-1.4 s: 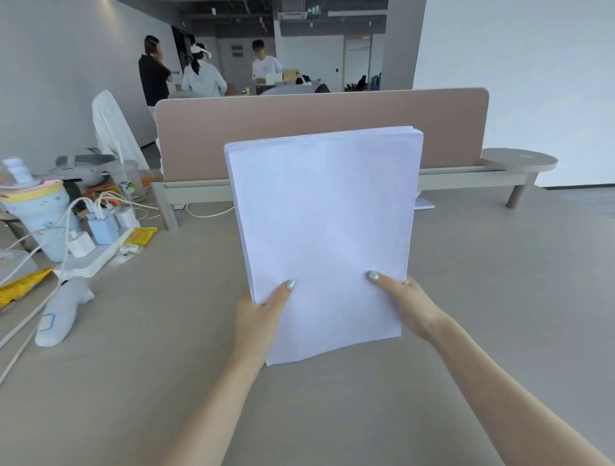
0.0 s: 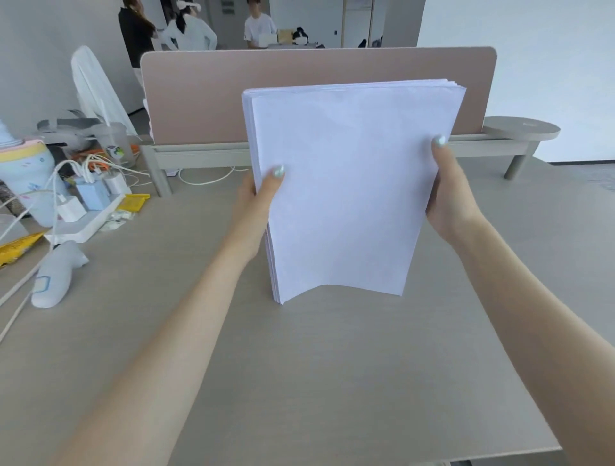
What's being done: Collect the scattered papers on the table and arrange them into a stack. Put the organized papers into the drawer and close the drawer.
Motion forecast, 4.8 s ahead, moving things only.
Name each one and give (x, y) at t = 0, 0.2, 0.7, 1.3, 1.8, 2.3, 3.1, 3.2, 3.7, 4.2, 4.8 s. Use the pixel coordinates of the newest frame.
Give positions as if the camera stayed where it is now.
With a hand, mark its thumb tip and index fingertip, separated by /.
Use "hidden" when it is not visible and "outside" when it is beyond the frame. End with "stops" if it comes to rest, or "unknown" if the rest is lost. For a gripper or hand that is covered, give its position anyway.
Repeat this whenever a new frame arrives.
stack of white paper: (346, 192) (342, 189) (345, 169) (346, 197) (345, 199) (345, 195) (343, 196) (340, 197) (438, 242) outside outside
left hand: (283, 160)/(285, 157) (280, 109)/(286, 113) (290, 139)/(290, 143) (288, 104)/(295, 105) (281, 142)/(299, 146) (294, 89)/(307, 88) (298, 158)/(300, 150) (298, 157)/(301, 151) (365, 200)/(375, 203) outside outside
right hand: (426, 136)/(397, 138) (410, 124)/(392, 122) (395, 141)/(385, 134) (432, 98)/(394, 101) (381, 231)/(371, 221) (417, 88)/(393, 89) (369, 228)/(366, 220) (365, 249)/(361, 240) outside/(529, 242) outside outside

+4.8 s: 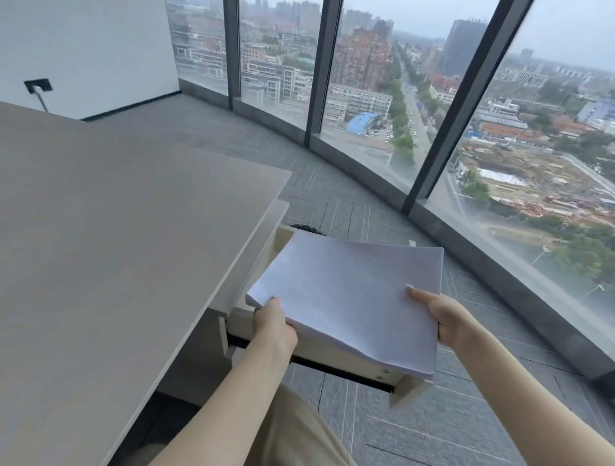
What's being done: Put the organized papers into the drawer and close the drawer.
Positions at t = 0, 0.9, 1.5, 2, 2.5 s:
stack of white paper: (354, 296) (318, 291) (320, 287) (333, 293) (333, 293)
beige desk drawer: (336, 322) (336, 322) (336, 322) (333, 301) (304, 301)
left hand: (281, 297)/(281, 292) (271, 292)/(272, 303) (281, 287)/(273, 295) (229, 321)/(220, 290) (218, 330)/(211, 293)
right hand: (403, 290)/(399, 294) (360, 288)/(365, 297) (365, 286)/(382, 286) (419, 382)/(417, 338) (351, 366)/(379, 324)

